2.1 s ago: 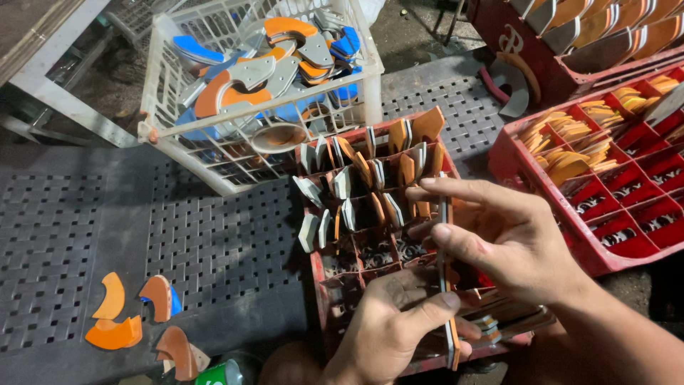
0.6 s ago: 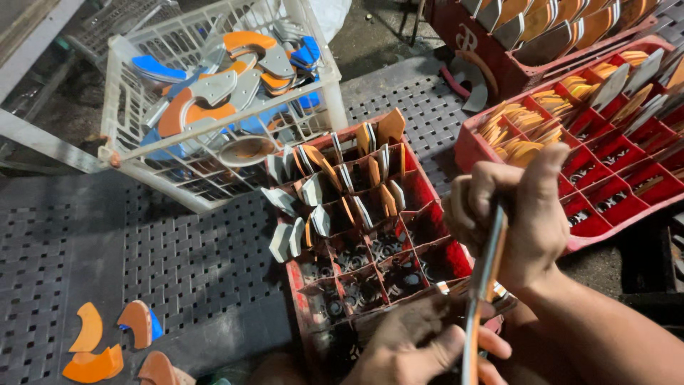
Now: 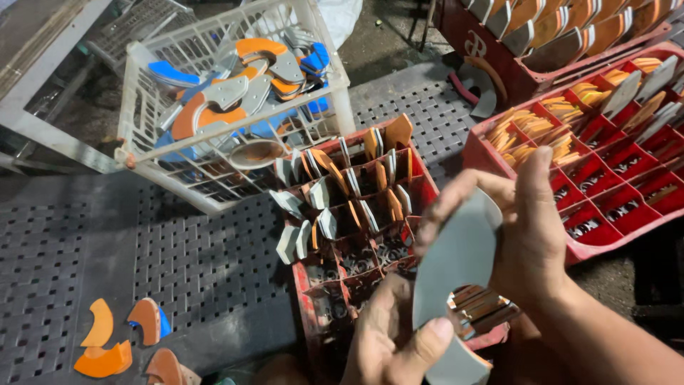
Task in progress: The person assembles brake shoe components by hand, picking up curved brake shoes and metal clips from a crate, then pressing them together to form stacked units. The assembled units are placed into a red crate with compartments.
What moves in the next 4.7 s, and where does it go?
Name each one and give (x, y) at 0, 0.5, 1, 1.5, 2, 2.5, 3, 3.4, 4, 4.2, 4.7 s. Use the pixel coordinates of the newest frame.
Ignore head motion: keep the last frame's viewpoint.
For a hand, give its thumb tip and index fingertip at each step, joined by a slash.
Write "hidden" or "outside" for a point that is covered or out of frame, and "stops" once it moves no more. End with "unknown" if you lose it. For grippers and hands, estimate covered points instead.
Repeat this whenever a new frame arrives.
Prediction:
grey and orange curved brake shoe stack: (453, 273) (442, 297) (412, 268) (366, 261) (308, 241) (376, 247) (389, 262) (389, 265) (395, 276) (402, 276) (404, 277)
grey curved brake shoe plate: (403, 200) (403, 200) (403, 200) (398, 196) (395, 194) (434, 204) (400, 255) (398, 260) (400, 274) (407, 275) (409, 276)
left hand: (441, 324)/(442, 301) (438, 332)/(459, 307) (377, 267)/(423, 278) (329, 251)/(364, 259) (315, 255)/(325, 222) (369, 263)/(352, 229) (398, 276)/(398, 247) (399, 279)/(399, 245) (404, 288)/(409, 262) (410, 295)/(415, 266) (416, 290)/(432, 270)
right hand: (553, 156)/(450, 221) (521, 171)/(458, 256) (508, 195)/(405, 227) (398, 246)/(364, 147) (405, 203)/(386, 179) (459, 223)/(451, 149) (400, 258)/(381, 205) (396, 258)/(383, 205) (401, 284)/(376, 173) (408, 273)/(386, 179) (405, 275)/(377, 189)

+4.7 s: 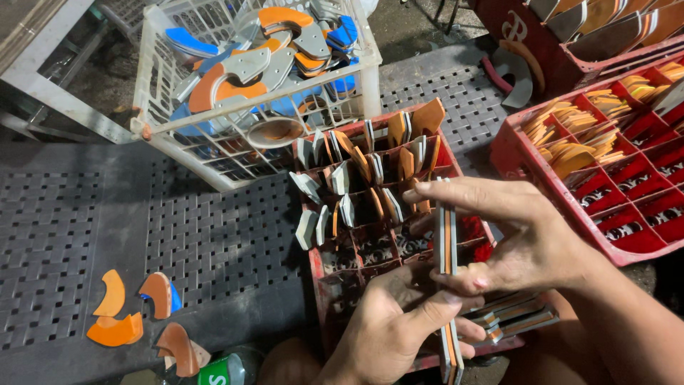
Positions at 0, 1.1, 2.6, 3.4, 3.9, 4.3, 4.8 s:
grey and orange curved brake shoe stack: (445, 280) (485, 291) (482, 287) (505, 311) (434, 297) (450, 359) (417, 354)
grey curved brake shoe plate: (453, 280) (493, 291) hidden (518, 311) (437, 302) (449, 364) hidden
left hand: (456, 295)/(470, 274) (499, 358)/(491, 306) (506, 338)/(506, 301) (500, 338)/(498, 323) (413, 334)/(403, 313) (389, 381)/(381, 359) (387, 368)/(383, 345)
right hand: (447, 278)/(427, 185) (534, 171)/(469, 224) (556, 139)/(517, 222) (560, 162)/(511, 255) (466, 301)/(457, 253) (481, 363)/(475, 343) (471, 384)/(463, 355)

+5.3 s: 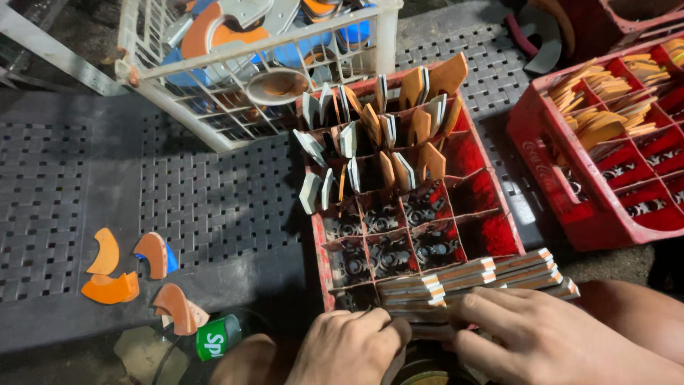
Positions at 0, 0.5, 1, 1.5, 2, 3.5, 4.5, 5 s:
grey and orange curved brake shoe stack: (432, 332) (433, 333) (428, 334) (426, 332) (416, 328) (426, 316) stops
grey layered curved brake shoe: (404, 171) (404, 171) (404, 171) (404, 171) (404, 171) (404, 157) (467, 143) (447, 135)
orange curved brake shoe plate: (431, 163) (431, 163) (431, 163) (431, 163) (431, 163) (438, 159) (487, 145) (462, 135)
left hand: (399, 351)/(394, 338) (398, 349)/(400, 339) (409, 344)/(380, 361) (417, 340)/(401, 314) (410, 331)/(397, 309) (424, 184)/(416, 147) (486, 151)/(474, 86) (464, 138)/(450, 83)
right hand: (488, 373)/(477, 341) (483, 371)/(474, 339) (476, 367)/(456, 345) (477, 378)/(475, 351) (466, 359)/(461, 339) (448, 178)/(433, 139) (488, 163)/(487, 87) (471, 117)/(449, 80)

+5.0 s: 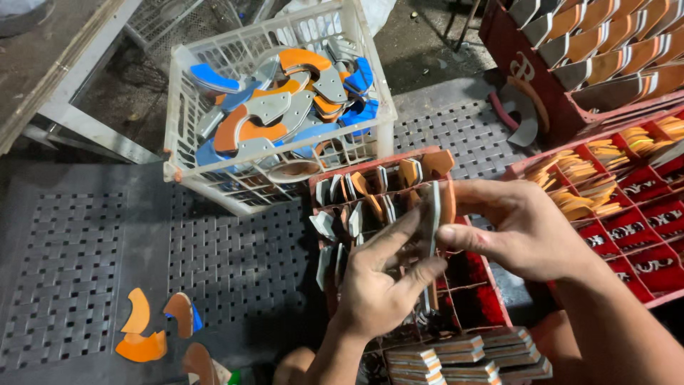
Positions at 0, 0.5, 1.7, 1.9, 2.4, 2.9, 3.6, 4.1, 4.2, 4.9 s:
grey layered curved brake shoe: (430, 241) (426, 249) (421, 250) (426, 251) (433, 259) (432, 250) (483, 273) (480, 278) (458, 276) (334, 233)
orange curved brake shoe plate: (444, 237) (434, 249) (428, 251) (434, 252) (438, 259) (439, 250) (492, 274) (485, 279) (464, 277) (340, 228)
left hand: (441, 261)/(428, 207) (431, 247)/(424, 212) (425, 255)/(390, 202) (428, 263)/(408, 226) (436, 268)/(447, 265) (438, 270)/(446, 272) (479, 308)/(487, 283) (473, 315)/(490, 296) (460, 310)/(475, 306) (354, 237)/(359, 214)
right hand: (448, 238)/(430, 193) (437, 228)/(416, 197) (432, 245)/(412, 180) (434, 230)/(416, 194) (429, 253)/(418, 178) (460, 236)/(423, 164) (525, 153)/(489, 217) (509, 165)/(478, 226) (494, 173)/(448, 223) (422, 265)/(387, 237)

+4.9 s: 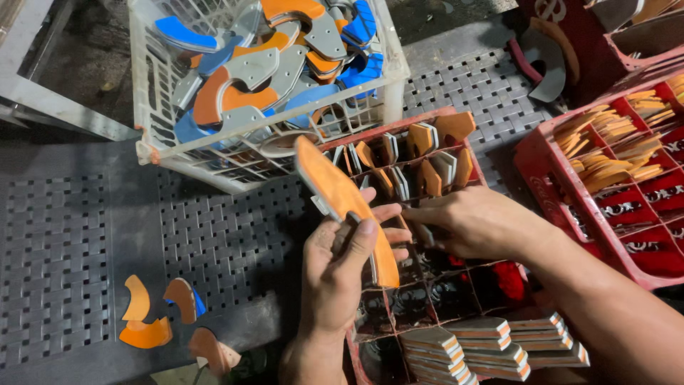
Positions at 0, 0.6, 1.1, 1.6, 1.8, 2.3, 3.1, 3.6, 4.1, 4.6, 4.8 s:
grey layered curved brake shoe: (344, 214) (392, 221) (449, 232) (447, 237) (453, 244) (448, 250) (442, 247) (459, 252) (462, 249) (506, 269) (511, 272)
orange curved brake shoe plate: (351, 209) (401, 221) (462, 232) (457, 237) (457, 244) (453, 251) (446, 247) (462, 252) (465, 249) (509, 269) (517, 273)
tan and grey curved brake shoe plate: (423, 230) (490, 209) (479, 222) (464, 238) (463, 244) (458, 251) (450, 247) (467, 252) (470, 249) (516, 270) (523, 273)
left hand: (369, 222)/(372, 191) (394, 236)/(392, 209) (452, 247)/(440, 226) (450, 248)/(446, 231) (459, 255)/(460, 240) (462, 261)/(465, 250) (454, 257)/(458, 237) (466, 273)/(477, 253) (469, 277)/(477, 260) (487, 292)/(510, 281) (521, 301)/(515, 299)
right hand: (440, 243)/(401, 213) (515, 246)/(476, 186) (490, 228)/(465, 173) (473, 236)/(451, 179) (471, 243)/(452, 151) (460, 253)/(449, 162) (442, 223)/(426, 170) (467, 250)/(451, 161) (507, 265)/(458, 144) (580, 123)/(512, 193) (582, 116)/(510, 194)

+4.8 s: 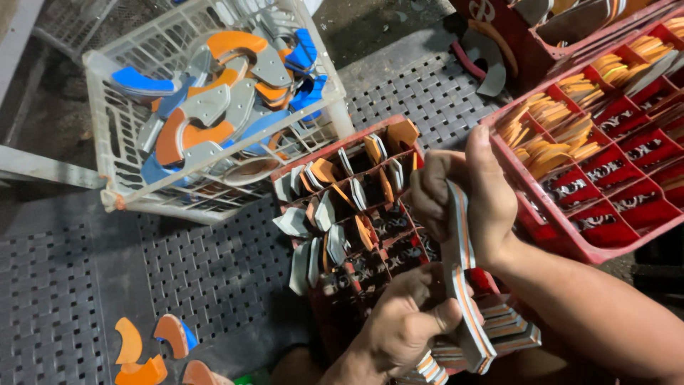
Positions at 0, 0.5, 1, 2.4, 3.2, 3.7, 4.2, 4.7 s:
grey layered curved brake shoe: (457, 273) (446, 247) (441, 254) (430, 262) (279, 266) (391, 304) (364, 363) (363, 364)
orange curved brake shoe plate: (463, 273) hidden hidden (434, 262) (281, 266) (390, 302) hidden hidden
tan and grey curved brake shoe plate: (468, 273) hidden hidden (437, 262) (288, 263) (394, 309) hidden hidden
left hand: (471, 299)/(471, 297) (438, 287)/(453, 261) (442, 279)/(451, 307) (415, 240)/(434, 271) (272, 270)/(309, 240) (380, 328)/(360, 310) (342, 384)/(336, 367) (344, 378)/(346, 369)
right hand: (492, 124)/(448, 200) (511, 114)/(471, 206) (504, 124)/(476, 212) (429, 122)/(425, 202) (407, 185)/(386, 178) (415, 308)/(396, 285) (402, 372)/(388, 346) outside/(371, 361)

